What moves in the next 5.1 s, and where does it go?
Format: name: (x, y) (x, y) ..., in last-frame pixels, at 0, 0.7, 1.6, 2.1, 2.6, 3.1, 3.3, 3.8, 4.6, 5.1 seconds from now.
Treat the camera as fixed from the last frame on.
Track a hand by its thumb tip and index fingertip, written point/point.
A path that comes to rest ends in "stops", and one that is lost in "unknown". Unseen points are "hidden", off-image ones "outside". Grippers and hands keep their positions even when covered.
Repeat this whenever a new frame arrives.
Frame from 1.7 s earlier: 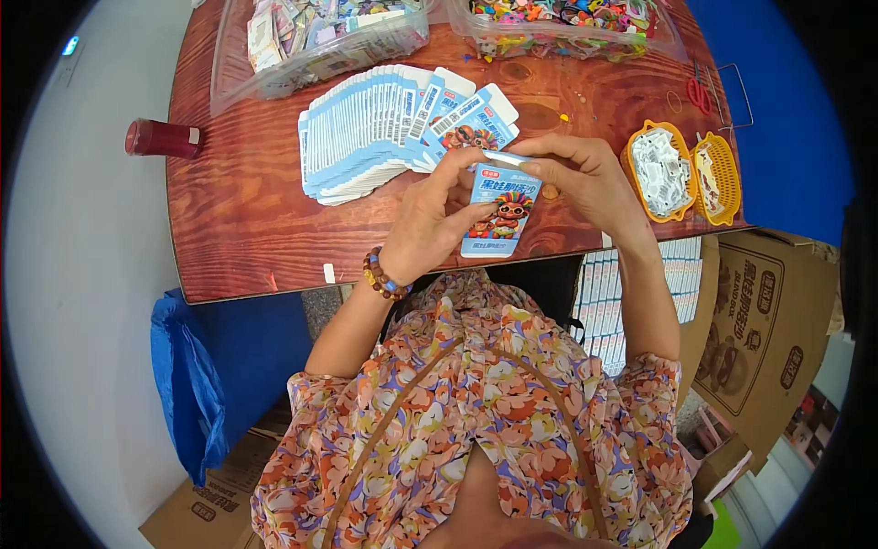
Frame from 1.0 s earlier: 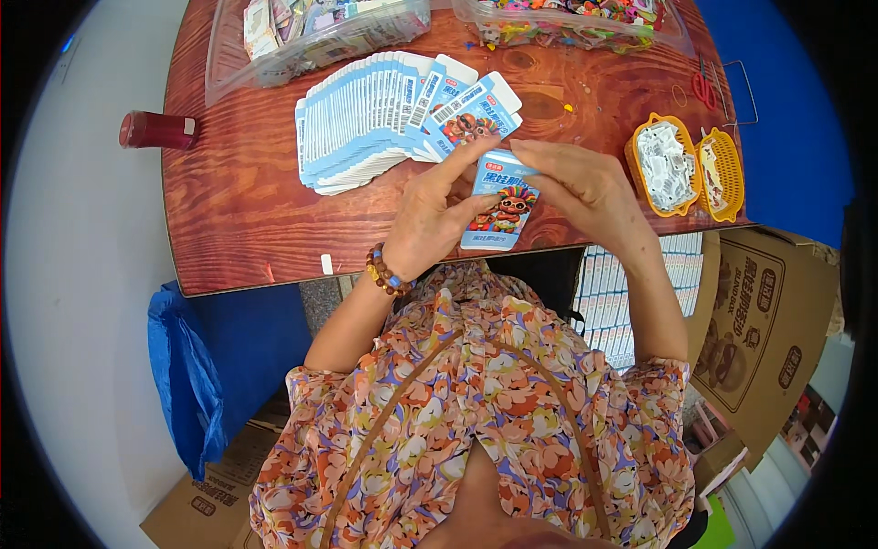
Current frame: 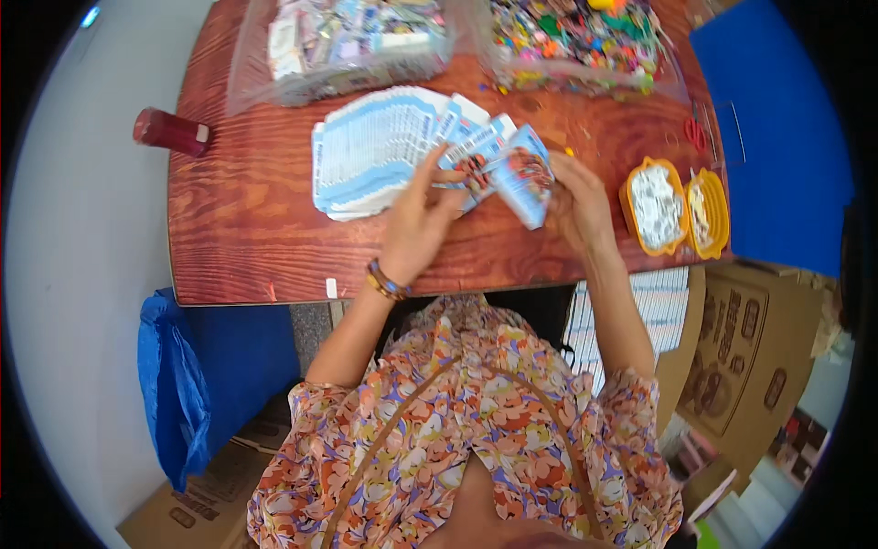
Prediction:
blue cartoon-printed carton: (523, 176) (394, 178) (406, 154) (416, 180) (480, 180) (497, 185) (499, 180) (489, 165) (493, 144) (496, 128)
teal and white card packet: hidden hidden (432, 8) (504, 144) (582, 173) (539, 166) (522, 165) hidden hidden hidden
left hand: (481, 212)/(453, 150) (436, 203)/(377, 146) (435, 184)/(378, 140) (448, 209)/(393, 159) (489, 216)/(454, 158) (504, 217)/(477, 150) (501, 211)/(474, 141) (493, 199)/(467, 135) (503, 180)/(470, 113) (506, 161)/(473, 97)
right hand: (546, 168)/(533, 156) (402, 41)/(405, 31) outside (507, 103)/(496, 95) (602, 160)/(602, 141) (576, 181)/(579, 165) (557, 187)/(556, 167) (531, 162)/(525, 141) (554, 38)/(556, 39) (526, 100)/(522, 93)

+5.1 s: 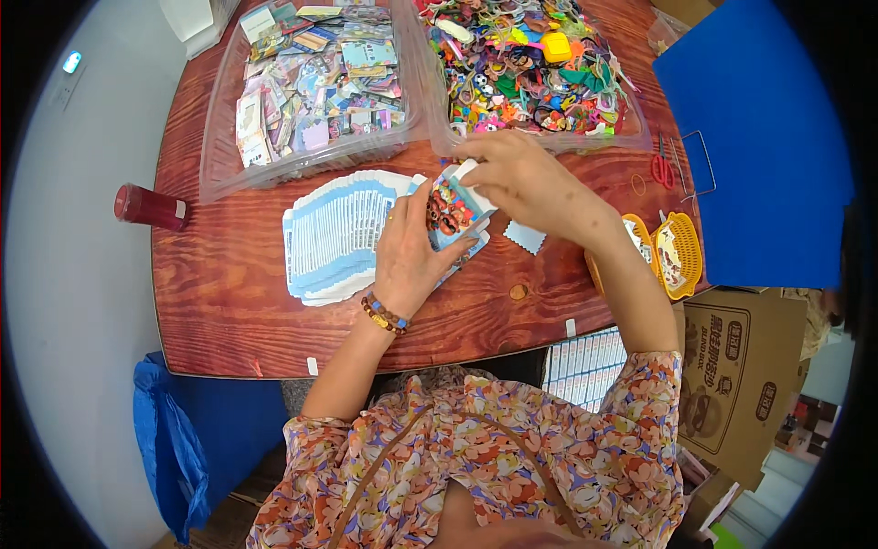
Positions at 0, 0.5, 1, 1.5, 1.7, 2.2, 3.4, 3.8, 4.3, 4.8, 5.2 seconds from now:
blue cartoon-printed carton: (454, 209) (448, 220) (457, 216) (473, 243) (481, 246) (531, 282) (556, 272) (549, 270) (545, 271) (542, 278) (539, 275)
green plastic toy: (508, 84) (514, 91) (521, 99) (483, 224) hidden hidden hidden hidden hidden hidden hidden
small white sachet: hidden hidden hidden hidden hidden hidden (590, 264) (586, 261) (625, 249) hidden hidden
left hand: (466, 239)/(429, 180) (462, 254)/(422, 194) (472, 250)/(431, 191) (480, 271)/(455, 210) (487, 275)/(466, 214) (525, 313)/(523, 250) (544, 300)/(550, 240) (539, 298)/(540, 238) (535, 300)/(535, 240) stops
right hand: (481, 180)/(477, 172) (513, 87)/(516, 85) (543, 94)/(545, 100) (499, 230)/(498, 221) (502, 262)/(489, 239) (617, 260)/(622, 252) (596, 265)/(592, 269) (597, 262)/(597, 257) (619, 261)/(616, 262) (655, 246)/(665, 249) (675, 245)/(677, 253)

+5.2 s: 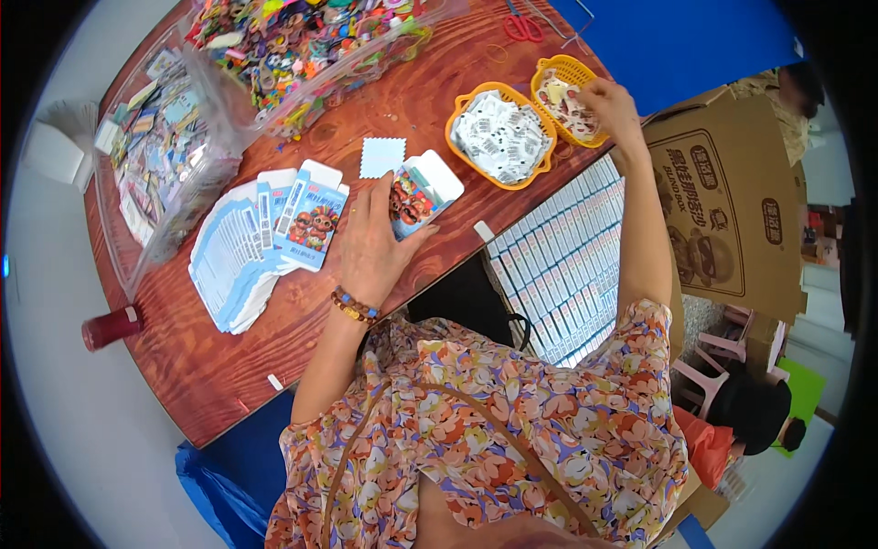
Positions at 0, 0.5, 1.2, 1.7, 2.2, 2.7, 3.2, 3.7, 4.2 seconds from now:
blue cartoon-printed carton: (417, 196) (404, 195) (379, 185) (378, 238) (378, 250) (383, 257) (387, 263) (414, 265) (572, 260)
left hand: (431, 228)/(392, 173) (423, 224)/(376, 171) (400, 210)/(344, 171) (365, 243)/(350, 204) (367, 253)/(349, 221) (375, 257)/(344, 221) (380, 260)/(367, 220) (398, 265)/(391, 236) (446, 289)/(447, 245)
right hand: (578, 94)/(585, 101) (418, 182)/(421, 175) (404, 191)/(399, 166) (399, 206)/(380, 190) (393, 211)/(380, 203) (399, 221)/(381, 214) (408, 238)/(387, 221) (430, 248)/(413, 229) (584, 260)/(577, 259)

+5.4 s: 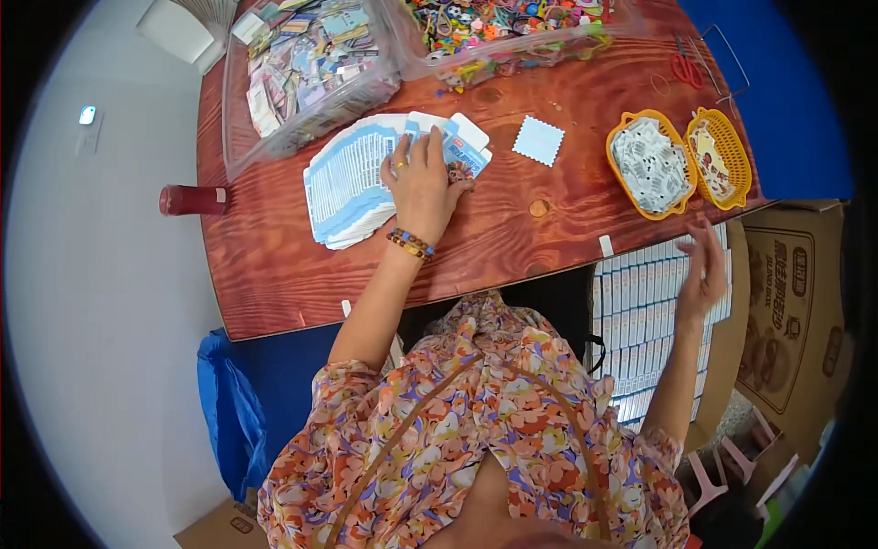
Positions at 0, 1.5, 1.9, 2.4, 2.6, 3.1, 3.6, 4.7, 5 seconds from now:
blue cartoon-printed carton: (454, 161) (450, 202) (446, 217) (452, 231) (455, 233) (456, 235) (460, 236) (329, 208) (325, 204)
left hand: (466, 182)/(435, 130) (455, 208)/(424, 161) (456, 219)/(438, 173) (467, 232)/(443, 183) (467, 234)/(443, 185) (467, 236)/(444, 174) (470, 234)/(460, 187) (383, 216)/(328, 192) (380, 212)/(327, 190)
right hand: (696, 246)/(702, 224) (489, 171)/(479, 148) (477, 179)/(468, 174) (477, 173)/(465, 166) (481, 183)/(466, 175) (486, 202)/(462, 184) (494, 204)/(479, 188) (336, 90)/(338, 75) (339, 74)/(347, 63)

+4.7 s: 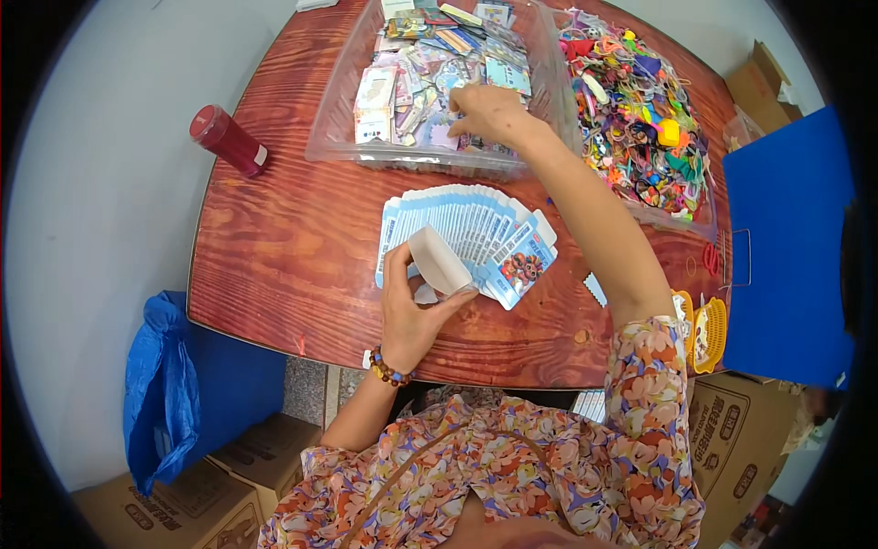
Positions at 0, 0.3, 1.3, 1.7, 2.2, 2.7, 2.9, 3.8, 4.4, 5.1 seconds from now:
blue cartoon-printed carton: (439, 268) (442, 261) (474, 258) (517, 258) (534, 249) (548, 254) (556, 245) (556, 255) stops
lilac cartoon card packet: (440, 129) (452, 122) (513, 91) (573, 237) hidden hidden hidden hidden hidden hidden
left hand: (470, 293)/(422, 239) (472, 290)/(422, 237) (495, 290)/(455, 234) (524, 284)/(492, 231) (529, 281)/(513, 220) (547, 290)/(534, 227) (552, 279)/(540, 217) (549, 288)/(538, 227) (543, 293)/(531, 232) (546, 295)/(535, 233)
right hand: (457, 132)/(464, 117) (467, 117)/(476, 111) (524, 76)/(525, 72) (588, 230)/(605, 206) (597, 253)/(603, 237) (594, 172)/(596, 168) (604, 169)/(605, 170) (618, 167)/(615, 161) (613, 161)/(605, 157) (638, 167)/(639, 166)

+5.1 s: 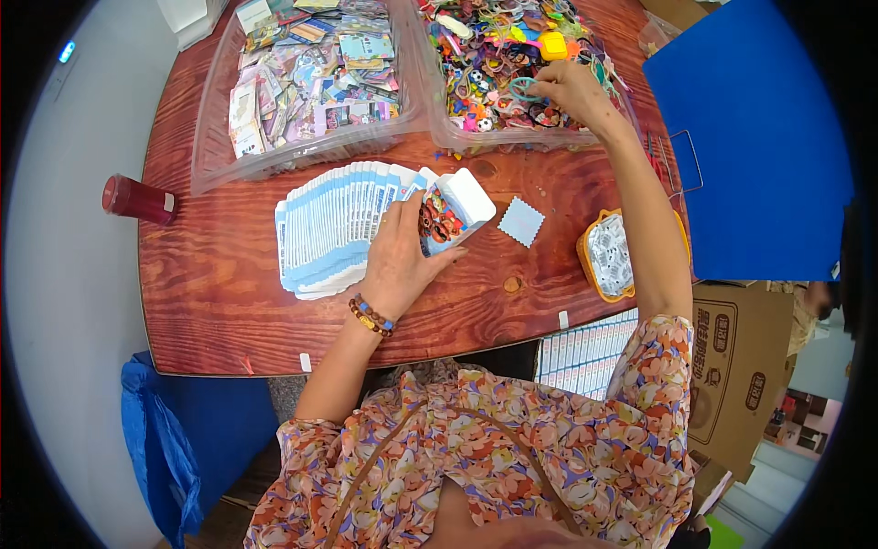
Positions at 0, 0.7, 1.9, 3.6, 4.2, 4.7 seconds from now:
blue cartoon-printed carton: (450, 214) (468, 216) (468, 227) (557, 313) (482, 257) (511, 225)
teal ring-shaped toy: (525, 89) (489, 200) (482, 207) hidden hidden hidden
left hand: (457, 252)/(423, 192) (471, 248)/(444, 192) (470, 259)/(448, 194) (538, 343)/(561, 292) (483, 292)/(463, 228) (512, 264)/(500, 192)
right hand: (531, 92)/(535, 91) (498, 180)/(495, 186) (499, 206)/(501, 196) (590, 522)/(595, 522) (601, 121)/(602, 114) (577, 124)/(576, 117)

